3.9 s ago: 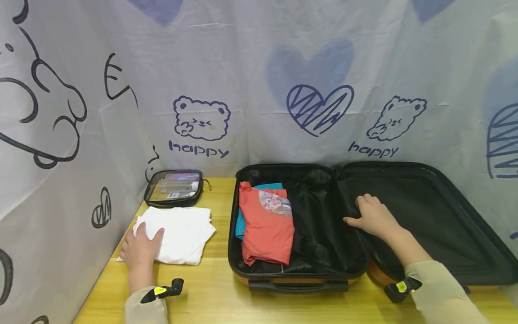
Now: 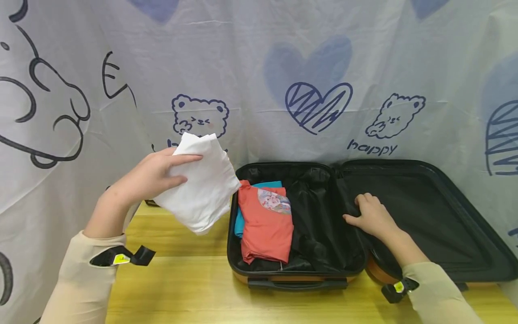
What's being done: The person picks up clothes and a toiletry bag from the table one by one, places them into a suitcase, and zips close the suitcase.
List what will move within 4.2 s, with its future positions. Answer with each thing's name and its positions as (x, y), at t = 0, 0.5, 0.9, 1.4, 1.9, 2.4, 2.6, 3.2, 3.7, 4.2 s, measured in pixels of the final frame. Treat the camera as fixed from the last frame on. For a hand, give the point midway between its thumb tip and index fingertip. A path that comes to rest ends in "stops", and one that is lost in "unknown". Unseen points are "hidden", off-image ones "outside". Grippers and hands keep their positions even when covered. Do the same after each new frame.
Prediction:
folded white garment: (198, 184) (222, 176) (247, 190) (266, 216) (268, 219) (267, 214) stops
left hand: (195, 168) (217, 162) (242, 170) (266, 190) (272, 193) (269, 184) (270, 182) (267, 186) stops

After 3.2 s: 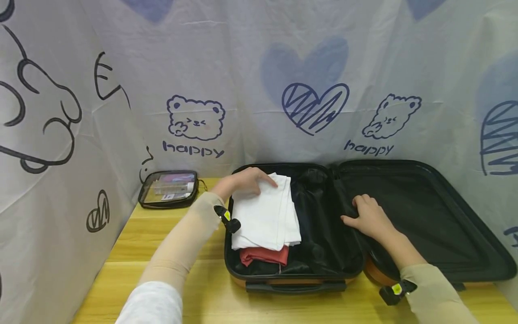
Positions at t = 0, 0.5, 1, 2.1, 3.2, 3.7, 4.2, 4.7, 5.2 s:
left hand: (264, 188) (264, 193) (266, 191) (267, 212) (269, 215) (264, 213) (237, 198) (198, 184) (174, 182)

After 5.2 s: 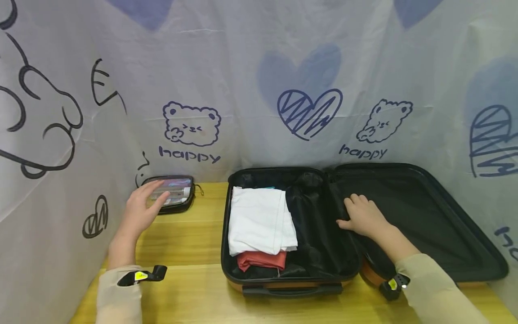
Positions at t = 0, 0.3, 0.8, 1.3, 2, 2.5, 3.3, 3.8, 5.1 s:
left hand: (170, 186) (164, 187) (159, 187) (160, 186) (161, 189) (163, 189) (162, 197) (164, 192) (158, 184)

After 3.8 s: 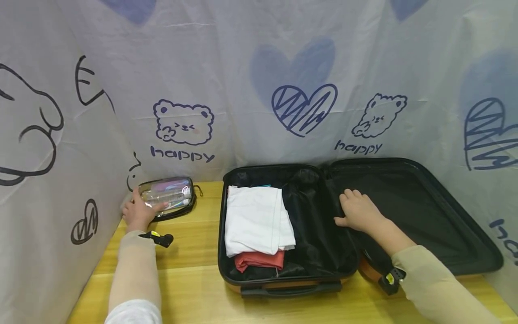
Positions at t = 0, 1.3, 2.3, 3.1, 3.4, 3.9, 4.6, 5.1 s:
clear toiletry bag with black trim: (165, 198) (162, 193) (162, 182) (182, 156) (196, 148) (224, 149) (259, 171) (274, 186)
left hand: (157, 193) (151, 185) (153, 172) (169, 145) (183, 135) (211, 134) (247, 149) (268, 162)

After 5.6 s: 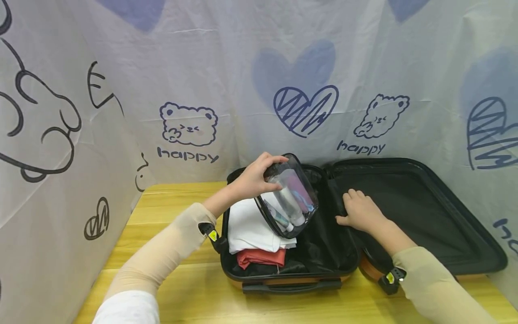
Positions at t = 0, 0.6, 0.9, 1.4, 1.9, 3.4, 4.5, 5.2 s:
clear toiletry bag with black trim: (287, 196) (301, 206) (307, 215) (310, 215) (308, 213) (307, 208) stops
left hand: (282, 173) (298, 181) (306, 190) (306, 191) (304, 189) (293, 206) (294, 209) (267, 203)

